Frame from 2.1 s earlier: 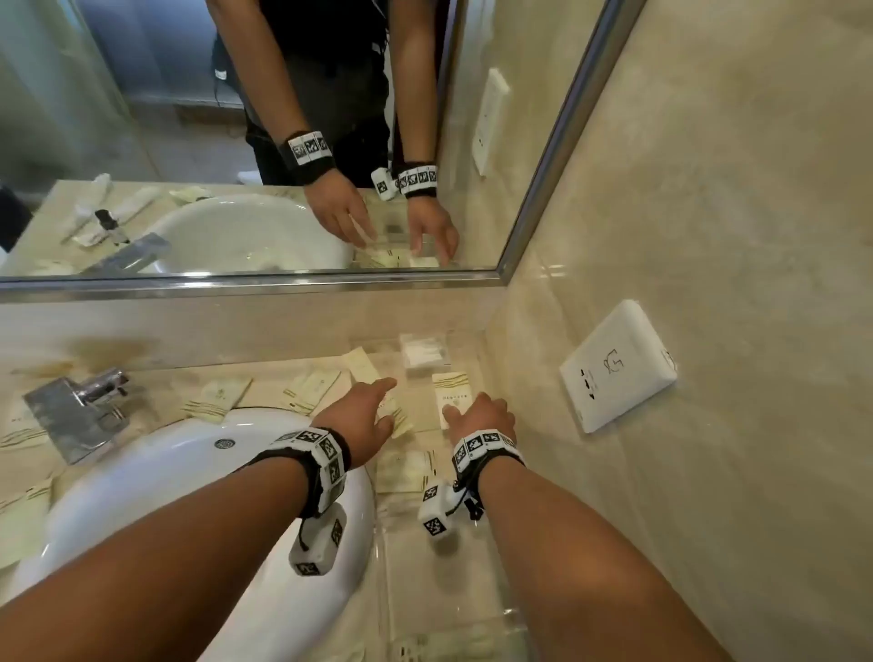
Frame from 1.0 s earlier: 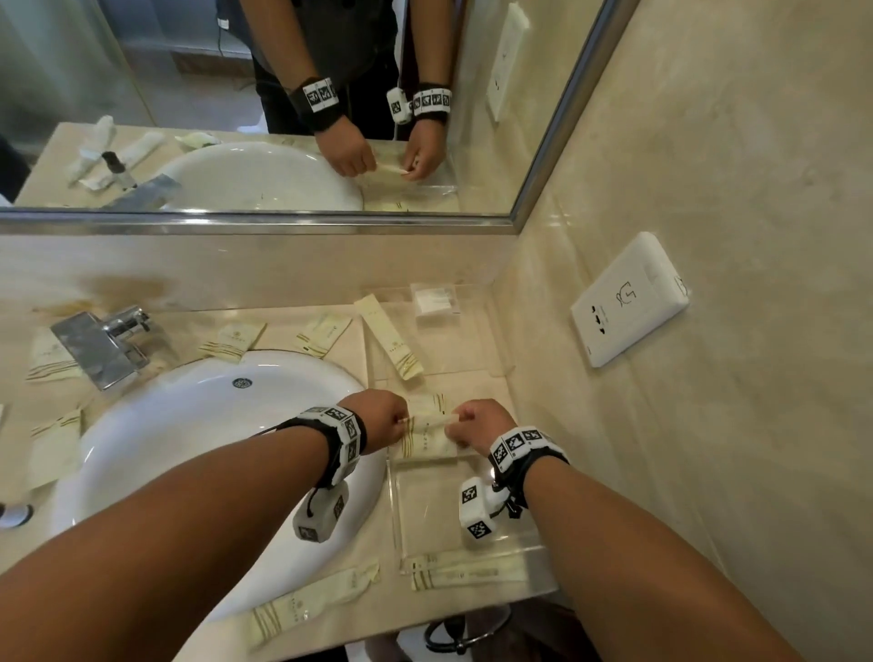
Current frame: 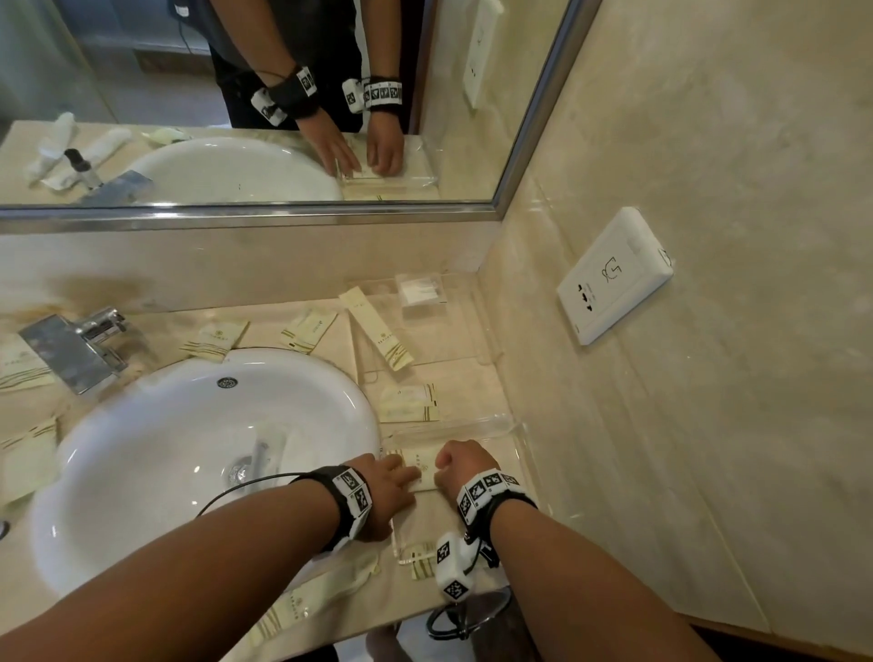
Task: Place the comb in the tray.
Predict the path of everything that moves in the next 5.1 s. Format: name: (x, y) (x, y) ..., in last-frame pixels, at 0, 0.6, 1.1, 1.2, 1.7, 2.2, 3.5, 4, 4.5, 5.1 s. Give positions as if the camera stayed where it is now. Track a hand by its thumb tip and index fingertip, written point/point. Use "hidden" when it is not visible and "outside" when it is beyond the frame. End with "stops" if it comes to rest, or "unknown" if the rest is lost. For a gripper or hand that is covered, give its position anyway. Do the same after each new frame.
small cream striped sachet: (406, 403) (406, 403) (405, 400) (406, 400) (403, 400) (425, 390) (424, 466) (423, 462) (418, 460) (414, 468)
left hand: (392, 525)/(414, 496) (399, 506)/(415, 476) (389, 429)/(383, 403) (392, 430)/(384, 404) (380, 410)/(379, 387) (397, 384)/(393, 391) (398, 482)/(410, 455) (397, 531)/(417, 492) (402, 530)/(412, 485) (382, 490)/(391, 459)
right hand: (445, 474)/(442, 466) (447, 445)/(445, 452) (429, 403)/(436, 390) (426, 403)/(437, 388) (435, 393)/(431, 396) (430, 393)/(441, 401) (448, 450)/(457, 464) (450, 471)/(452, 462) (439, 478)/(440, 462) (426, 455)/(436, 443)

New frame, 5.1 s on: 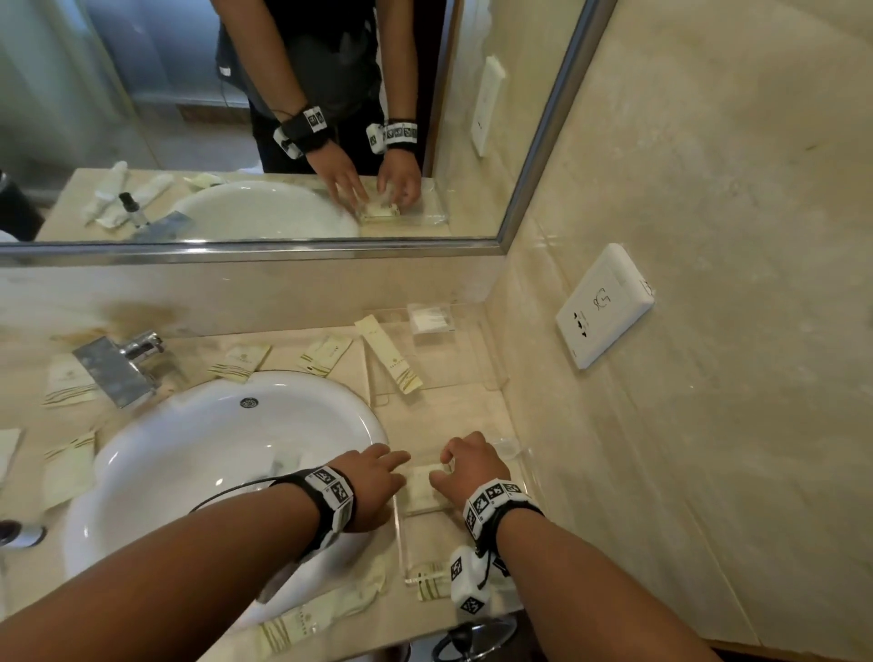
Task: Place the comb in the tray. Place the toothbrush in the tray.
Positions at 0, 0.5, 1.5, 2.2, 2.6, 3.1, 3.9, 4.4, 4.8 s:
small cream striped sachet: (326, 355) (326, 355) (291, 355) (282, 363) (288, 365) (285, 358) (273, 378) (333, 416) (415, 428)
left hand: (390, 506)/(400, 477) (281, 447)/(285, 412) (252, 380)/(255, 350) (244, 387)/(245, 370) (230, 370)/(237, 356) (250, 365)/(275, 341) (252, 380)/(258, 374) (308, 404)/(324, 393) (387, 424)/(398, 406)
right hand: (433, 474)/(443, 463) (338, 426)/(343, 408) (299, 376)/(304, 345) (297, 380)/(284, 367) (303, 351)/(296, 353) (309, 353)/(298, 347) (297, 375)/(282, 369) (358, 417)/(346, 400) (440, 428)/(431, 412)

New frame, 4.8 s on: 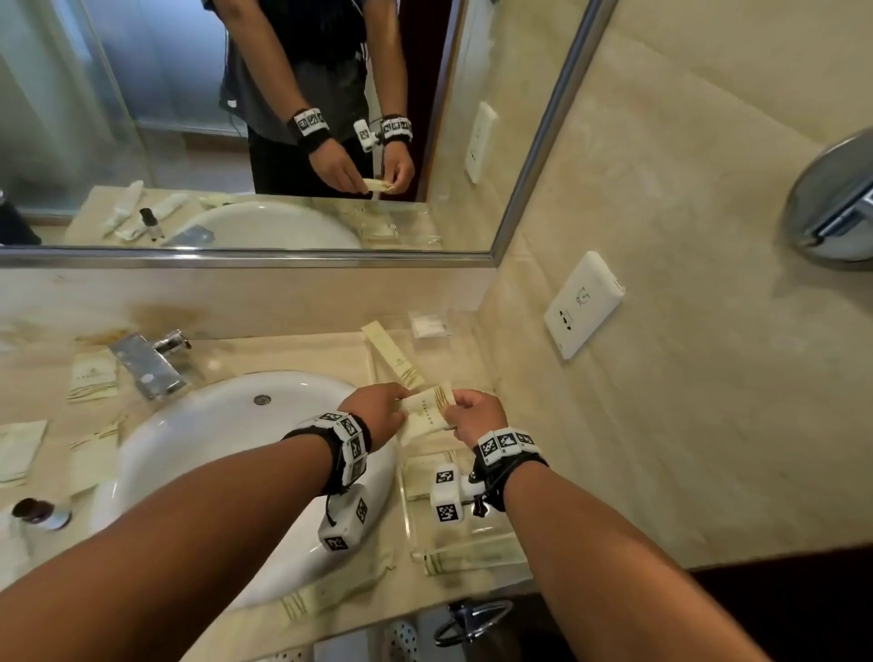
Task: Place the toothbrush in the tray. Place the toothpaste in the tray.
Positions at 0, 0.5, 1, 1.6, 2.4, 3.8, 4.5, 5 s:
small cream striped sachet: (426, 411) (463, 447) (486, 465) stops
left hand: (401, 407)/(409, 393) (434, 438)/(438, 423) (452, 493)/(457, 474) (451, 516)/(470, 478) (453, 511)/(475, 483) (290, 542)/(296, 496) (101, 569)/(105, 550) outside
right hand: (447, 413)/(438, 399) (496, 454)/(479, 437) (524, 469)/(508, 449) (514, 471)/(507, 449) (489, 483)/(497, 462) (376, 538)/(366, 504) (272, 552)/(265, 518) (144, 590)/(121, 567)

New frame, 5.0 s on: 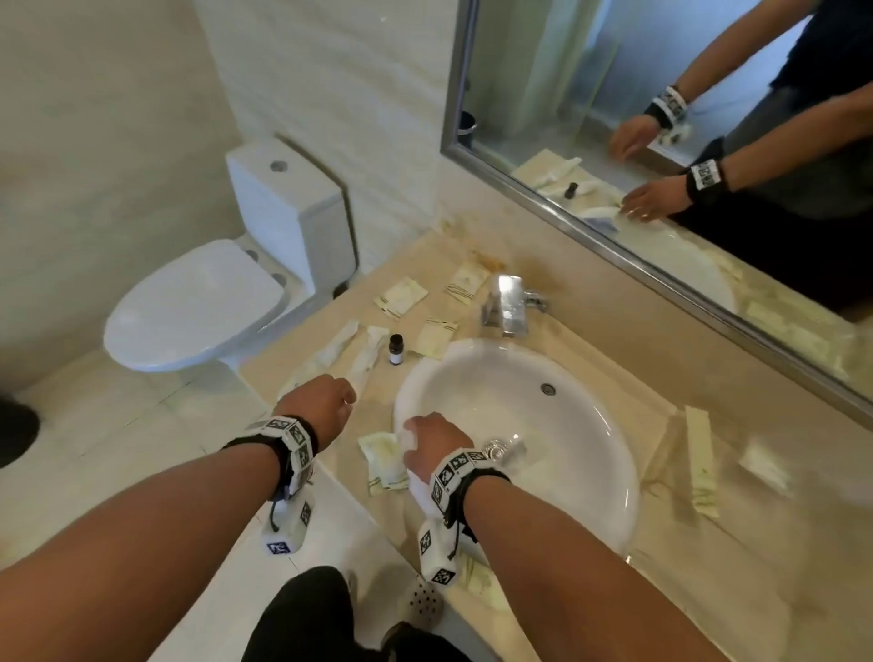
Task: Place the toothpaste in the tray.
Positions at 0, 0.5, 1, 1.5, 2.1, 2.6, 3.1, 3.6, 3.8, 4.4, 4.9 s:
crumpled cream sachet: (383, 461) (383, 461) (398, 384) (393, 335) (381, 318) (408, 315) (474, 358) (589, 471) (624, 519) (670, 599) (665, 595)
small cream striped sachet: (434, 338) (434, 338) (434, 338) (432, 332) (438, 338) (461, 345) (525, 394) (609, 517) (654, 578) outside (714, 660)
left hand: (349, 397)/(352, 395) (345, 395)/(351, 386) (388, 371)/(385, 377) (377, 324)/(374, 326) (363, 310)/(361, 308) (393, 302)/(386, 301) (458, 338)/(458, 333) (577, 449)/(572, 450) (610, 497)/(607, 491) (654, 574)/(649, 565) (645, 576)/(647, 565)
right hand: (410, 451)/(407, 421) (388, 446)/(391, 428) (395, 391)/(402, 385) (431, 355)/(434, 326) (445, 358)/(438, 344) (473, 335)/(472, 330) (536, 394)/(530, 384) (628, 531)/(630, 510) (676, 583)/(687, 571) outside outside

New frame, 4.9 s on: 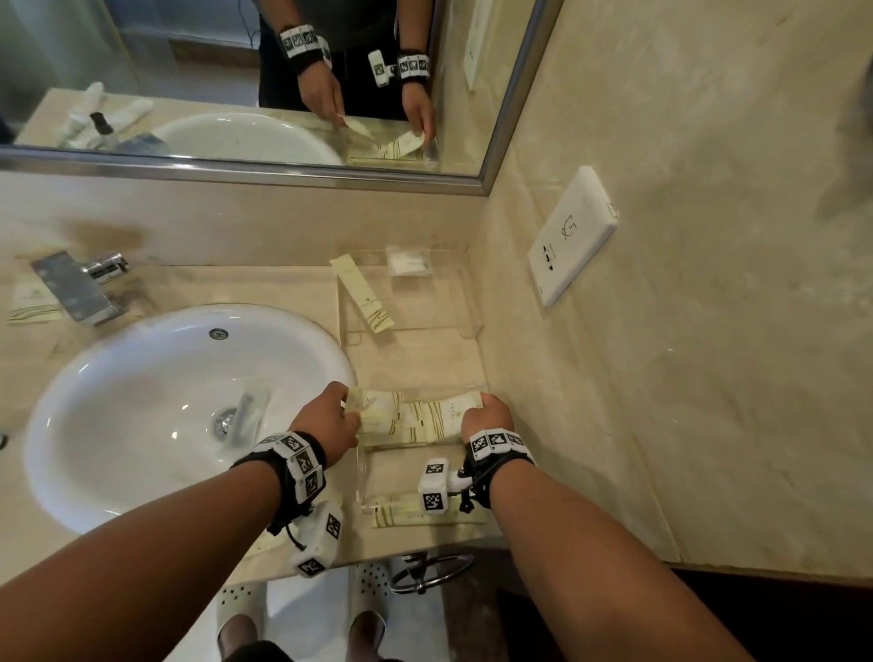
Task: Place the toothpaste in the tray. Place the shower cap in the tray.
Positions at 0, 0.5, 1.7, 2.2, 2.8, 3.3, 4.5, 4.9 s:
crumpled cream sachet: (377, 411) (387, 407) (397, 420) (398, 420) (396, 421) (383, 427) stops
left hand: (354, 412)/(354, 403) (365, 408)/(365, 399) (364, 433)/(374, 408) (371, 474)/(401, 438) (368, 474)/(385, 438) (350, 429)/(359, 392) outside outside
right hand: (477, 416)/(467, 398) (470, 414)/(477, 398) (426, 423)/(421, 410) (421, 420)/(418, 404) (417, 432)/(414, 420) (398, 412)/(392, 401) (64, 390)/(62, 387) outside

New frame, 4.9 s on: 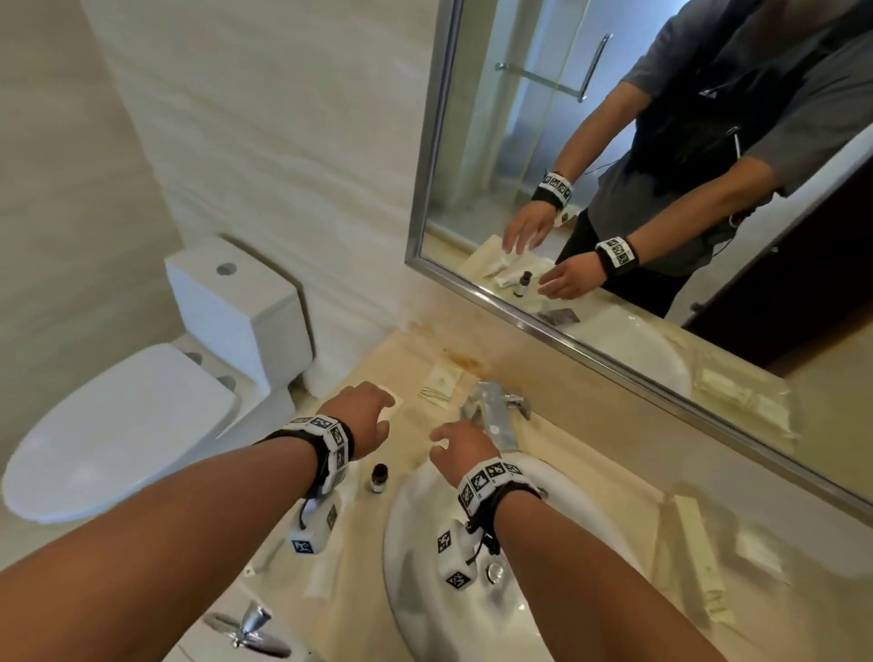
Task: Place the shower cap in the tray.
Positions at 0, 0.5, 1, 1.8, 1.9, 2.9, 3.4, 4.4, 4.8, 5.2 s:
small cream striped sachet: (387, 401) (387, 401) (386, 407) (388, 403) (390, 395) (624, 522) outside outside outside outside
small cream striped sachet: (439, 384) (439, 384) (442, 370) (423, 417) (421, 422) (663, 548) outside outside outside outside
left hand: (388, 419)/(392, 396) (373, 396)/(381, 373) (374, 411)/(388, 376) (378, 401)/(391, 374) (380, 394)/(393, 356) (604, 513)/(601, 507) (703, 658)/(712, 630) outside outside outside
right hand: (433, 445)/(428, 438) (422, 417)/(419, 406) (432, 405)/(424, 375) (433, 429)/(427, 415) (428, 432)/(424, 418) (641, 552)/(655, 572) outside outside outside outside

